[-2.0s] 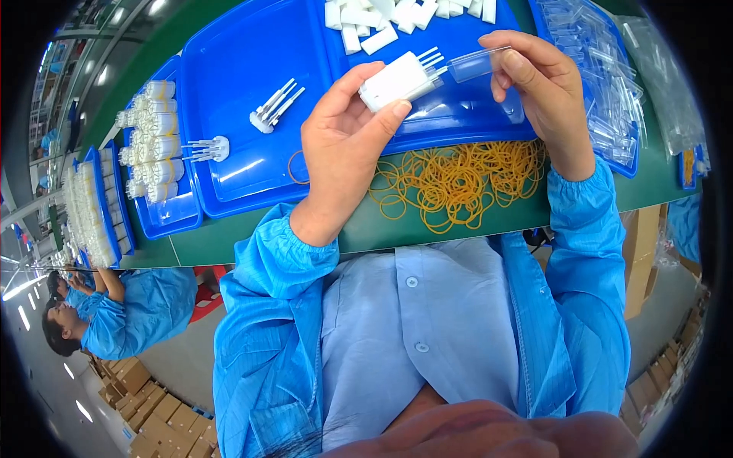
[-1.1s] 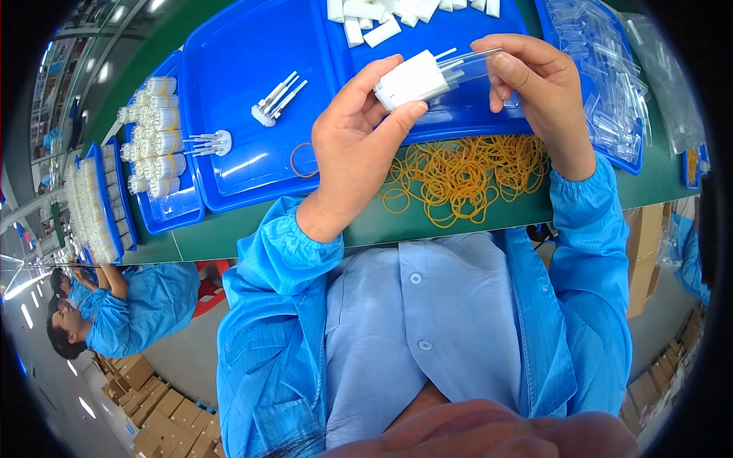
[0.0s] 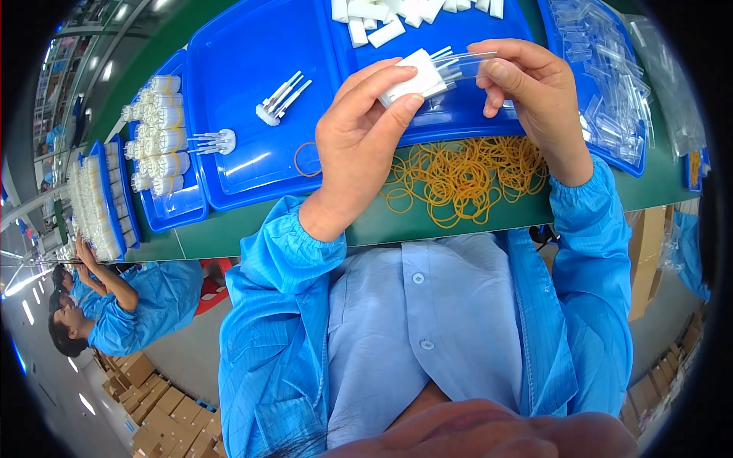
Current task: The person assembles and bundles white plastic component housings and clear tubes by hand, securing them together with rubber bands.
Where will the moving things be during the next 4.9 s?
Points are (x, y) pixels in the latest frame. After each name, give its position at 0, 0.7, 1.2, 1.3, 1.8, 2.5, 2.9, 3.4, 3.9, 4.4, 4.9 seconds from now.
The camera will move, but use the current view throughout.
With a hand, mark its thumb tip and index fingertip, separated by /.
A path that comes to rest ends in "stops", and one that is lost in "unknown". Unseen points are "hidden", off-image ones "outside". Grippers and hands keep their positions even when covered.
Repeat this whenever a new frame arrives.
white pronged plastic assembly: (415, 78) (415, 77) (415, 81) (415, 81) (412, 83) (418, 84) (422, 83) (426, 95) (430, 97) (437, 99) (437, 97)
clear plastic tube: (463, 66) (460, 67) (461, 70) (462, 70) (456, 72) (458, 70) (463, 68) (442, 51) (444, 61) (450, 65) (450, 66)
left hand: (418, 106)/(414, 74) (416, 104)/(417, 72) (415, 101)/(413, 74) (416, 101)/(413, 73) (406, 90)/(406, 76) (415, 100)/(419, 81) (416, 103)/(415, 80) (432, 115)/(410, 74) (440, 116)/(420, 79) (437, 113)/(433, 81) (415, 93)/(424, 71)
right hand: (490, 64)/(470, 50) (489, 66)/(467, 49) (487, 68)/(468, 49) (488, 68)/(467, 50) (482, 69)/(462, 54) (487, 61)/(462, 53) (488, 58)/(463, 46) (432, 123)/(439, 25) (437, 126)/(440, 35) (438, 129)/(437, 39) (441, 128)/(444, 38)

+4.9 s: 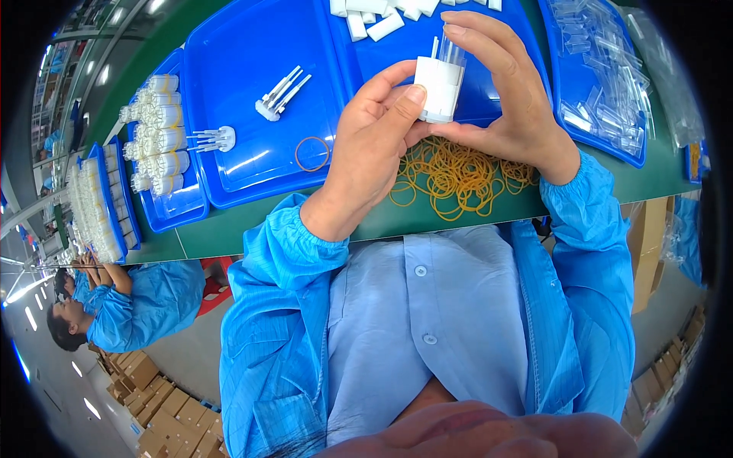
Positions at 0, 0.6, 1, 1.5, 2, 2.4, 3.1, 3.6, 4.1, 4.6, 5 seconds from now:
white pronged plastic assembly: (438, 88) (435, 83) (417, 81) (417, 77) (405, 73) (404, 72) (416, 77) stops
clear plastic tube: (450, 57) (443, 79) hidden hidden hidden hidden hidden hidden hidden hidden hidden
clear plastic tube: hidden hidden hidden hidden (529, 15) (482, 50) (464, 61) (472, 64) (456, 67) (456, 73) (455, 73)
left hand: (415, 85)/(424, 63) (415, 84)/(422, 59) (426, 99)/(410, 62) (426, 103)/(406, 59) (417, 97)/(390, 54) (419, 97)/(388, 57) (428, 105)/(414, 60) (426, 103)/(414, 62) (429, 104)/(421, 71) (427, 101)/(421, 72) (423, 98)/(420, 73)
right hand: (443, 120)/(444, 29) (443, 108)/(442, 55) (435, 115)/(435, 69) (588, 55)/(581, 38) (552, 27)/outside (501, 50)/(485, 28) (493, 59)/(478, 34) (488, 72)/(477, 41) (485, 71)/(472, 42) (483, 81)/(472, 50) (481, 79)/(469, 47)

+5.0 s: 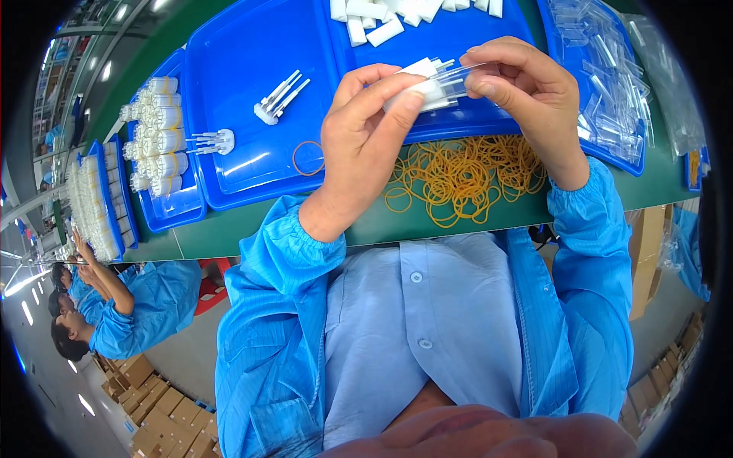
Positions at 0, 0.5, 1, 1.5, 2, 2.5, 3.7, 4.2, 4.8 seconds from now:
white pronged plastic assembly: (419, 87) (412, 90) (420, 95) (413, 93) (426, 99) (434, 101) (427, 91) (418, 85) (418, 90)
clear plastic tube: (455, 81) (440, 90) (458, 68) (424, 50) (437, 52) (445, 52) (439, 87) hidden hidden
left hand: (422, 105)/(420, 80) (416, 100)/(414, 87) (434, 111)/(405, 83) (422, 99)/(408, 70) (406, 92)/(420, 73) (416, 94)/(427, 74) (412, 93)/(406, 64) (435, 117)/(402, 57) (429, 131)/(396, 62)
right hand: (481, 87)/(470, 54) (472, 96)/(462, 65) (477, 65)/(468, 37) (412, 120)/(483, 37) (425, 120)/(427, 18) (424, 108)/(490, 58) (445, 113)/(437, 46) (444, 119)/(463, 36) (576, 55)/(582, 43)

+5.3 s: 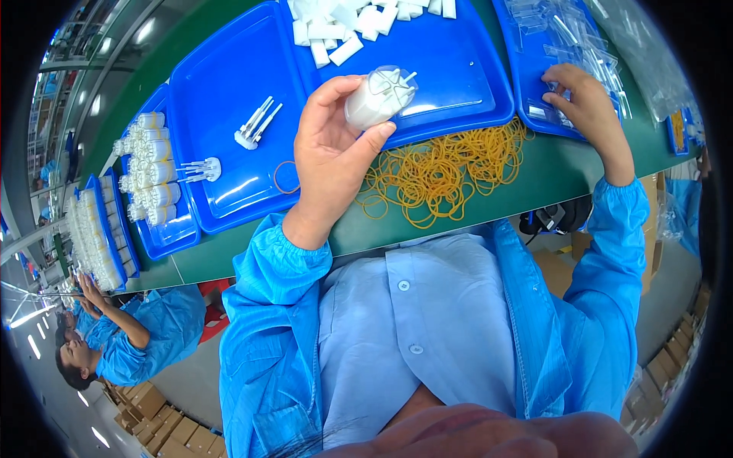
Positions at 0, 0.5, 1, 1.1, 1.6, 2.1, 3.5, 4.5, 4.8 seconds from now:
white pronged plastic assembly: (378, 98) (374, 99) (366, 87) (364, 87) (364, 86) (356, 84) (369, 89) (374, 91) (377, 93)
clear plastic tube: hidden hidden (552, 65) (550, 54) (435, 42) (431, 50) (425, 68) (421, 75) (421, 75)
left hand: (392, 131)/(359, 81) (388, 131)/(347, 90) (378, 117)/(346, 78) (377, 119)/(346, 79) (374, 116)/(349, 78) (369, 111)/(336, 69) (379, 117)/(350, 72) (371, 113)/(372, 90) (370, 112)/(368, 88)
right hand: (554, 98)/(549, 79) (558, 98)/(562, 85) (550, 73)/(547, 57) (546, 55)/(541, 39) (461, 45)/(437, 15) (456, 57)/(442, 25) (450, 80)/(434, 50) (447, 81)/(433, 56) (446, 83)/(433, 59)

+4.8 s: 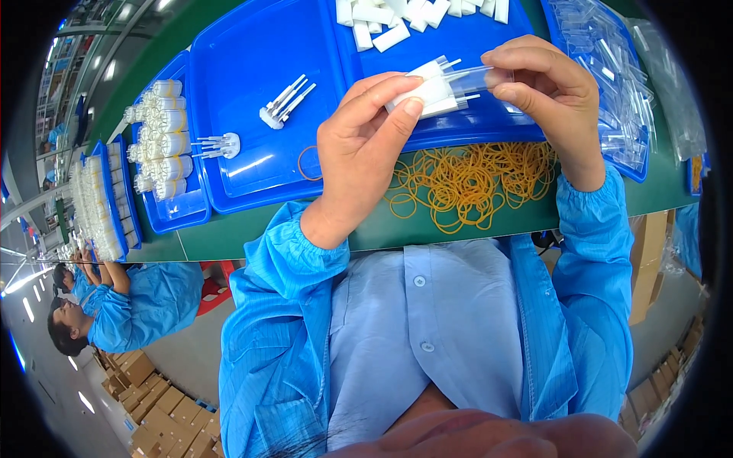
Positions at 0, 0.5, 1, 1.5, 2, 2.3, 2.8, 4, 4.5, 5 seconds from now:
white pronged plastic assembly: (427, 89) (429, 91) (432, 102) (426, 102) (433, 110) (434, 108) (431, 107) (422, 98) (419, 101) (419, 104)
clear plastic tube: (476, 80) (477, 79) (457, 64) (433, 58) (438, 62) (440, 71) (441, 71) (428, 96) (425, 99) (423, 103)
left hand: (417, 108)/(418, 83) (421, 111)/(424, 87) (434, 117)/(407, 76) (430, 115)/(406, 80) (398, 99)/(421, 89) (403, 95)/(420, 88) (408, 99)/(420, 90) (398, 88)/(435, 79) stops
right hand: (500, 92)/(493, 66) (498, 86)/(489, 51) (483, 70)/(479, 32) (425, 123)/(429, 28) (437, 133)/(428, 38) (437, 135)/(424, 40) (435, 134)/(429, 40) (435, 121)/(421, 72) (428, 130)/(419, 62) (433, 126)/(420, 66)

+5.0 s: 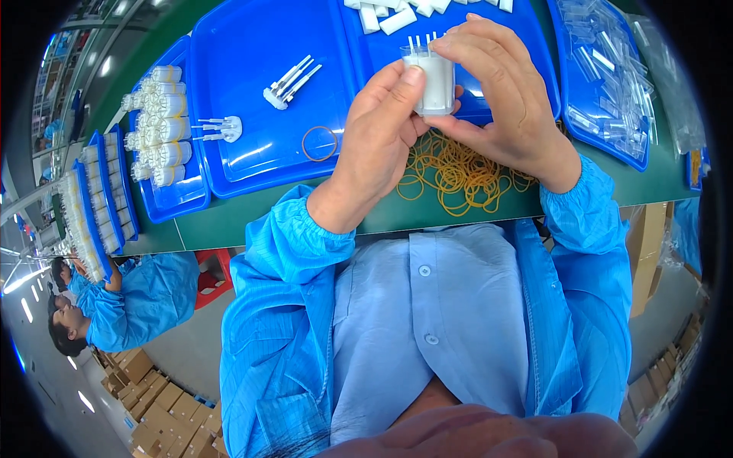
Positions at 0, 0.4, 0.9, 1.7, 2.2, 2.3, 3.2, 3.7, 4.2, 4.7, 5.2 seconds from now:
white pronged plastic assembly: (431, 82) (418, 78) (430, 101) (429, 99) (378, 80) (328, 63) (425, 100) (433, 93) (386, 83) (469, 121) (481, 134)
yellow rubber band: hidden hidden hidden hidden hidden hidden (472, 85) (451, 57) (435, 84) (510, 135) (457, 136)
left hand: (415, 68)/(442, 60) (449, 102)/(427, 55) (454, 106)/(435, 71) (460, 114)/(442, 79) (430, 88)/(403, 68) (393, 70)/(372, 57) (447, 124)/(451, 69) (440, 108)/(423, 73) (423, 100)/(421, 68) (492, 144)/(499, 117) (486, 153)/(479, 87)
right hand: (443, 106)/(435, 42) (450, 97)/(463, 20) (444, 124)/(436, 73) (444, 122)/(440, 75) (513, 23)/(509, 10) (499, 48)/(491, 40) (485, 85)/(482, 80) (497, 51)/(479, 58) (475, 96)/(459, 80) (486, 190)/(558, 117) (457, 166)/(481, 31)

